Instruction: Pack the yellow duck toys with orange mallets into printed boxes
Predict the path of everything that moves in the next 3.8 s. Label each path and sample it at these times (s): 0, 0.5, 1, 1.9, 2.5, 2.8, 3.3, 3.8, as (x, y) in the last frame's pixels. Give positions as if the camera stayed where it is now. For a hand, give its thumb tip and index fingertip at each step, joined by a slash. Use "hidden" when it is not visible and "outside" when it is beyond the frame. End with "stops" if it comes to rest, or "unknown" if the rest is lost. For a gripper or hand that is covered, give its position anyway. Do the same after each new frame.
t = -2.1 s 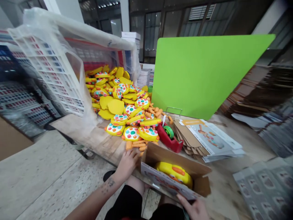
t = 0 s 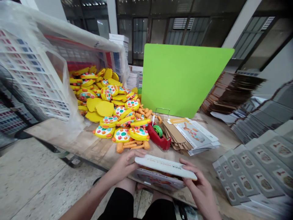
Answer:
printed duck toy box: (163, 173) (162, 172) (159, 170) (148, 153) (149, 153) (150, 152) stops
left hand: (142, 165)/(144, 157) (145, 169)/(146, 161) (139, 169)/(147, 161) (141, 158)/(148, 150) (143, 160)/(149, 152) stops
right hand: (183, 176)/(182, 167) (183, 180)/(180, 169) (183, 181)/(178, 171) (164, 143)/(169, 135) (162, 138)/(163, 139) (163, 146)/(163, 149) (168, 150)/(171, 157) (149, 156)/(152, 163)

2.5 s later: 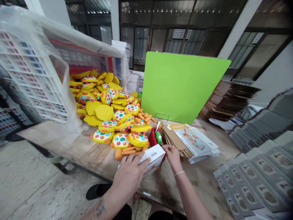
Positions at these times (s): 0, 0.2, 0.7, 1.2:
right hand: (163, 145)/(163, 145) (164, 152)/(163, 156) (169, 158)/(171, 165) (150, 164)/(153, 171)

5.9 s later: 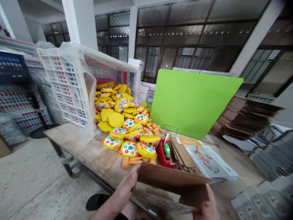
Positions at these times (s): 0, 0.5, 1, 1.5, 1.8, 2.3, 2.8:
printed duck toy box: (169, 193) (168, 195) (166, 193) (162, 189) (167, 192) (152, 177) (156, 177)
left hand: (134, 170)/(147, 162) (149, 185)/(150, 174) (147, 188)/(151, 176) (140, 184)/(151, 174) (153, 194)/(165, 187) (144, 178)/(154, 171) (144, 184)/(155, 177)

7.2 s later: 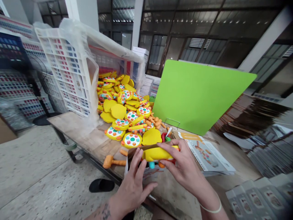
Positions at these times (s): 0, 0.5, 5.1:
printed duck toy box: (147, 165) (144, 158) (175, 167)
yellow duck toy: (159, 154) (153, 145) (171, 168)
left hand: (151, 178)/(145, 159) (151, 173)/(148, 151) (162, 177)/(163, 168)
right hand: (163, 159)/(157, 145) (156, 148)/(151, 137) (168, 170)/(161, 163)

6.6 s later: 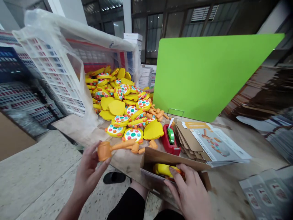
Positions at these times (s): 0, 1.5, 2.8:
orange toy mallet: (111, 149) (150, 170) (150, 170)
left hand: (107, 158)/(102, 143) (144, 152)/(146, 143) (151, 193)/(153, 169)
right hand: (168, 179)/(172, 170) (174, 181)/(174, 170) (183, 172)/(181, 173)

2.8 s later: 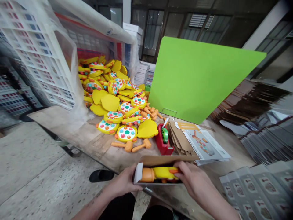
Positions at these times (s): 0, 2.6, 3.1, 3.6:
printed duck toy box: (163, 172) (168, 176) (168, 166) (164, 168)
left hand: (144, 192)/(146, 168) (150, 202)/(151, 169) (166, 218)/(160, 163) (148, 199)/(153, 172)

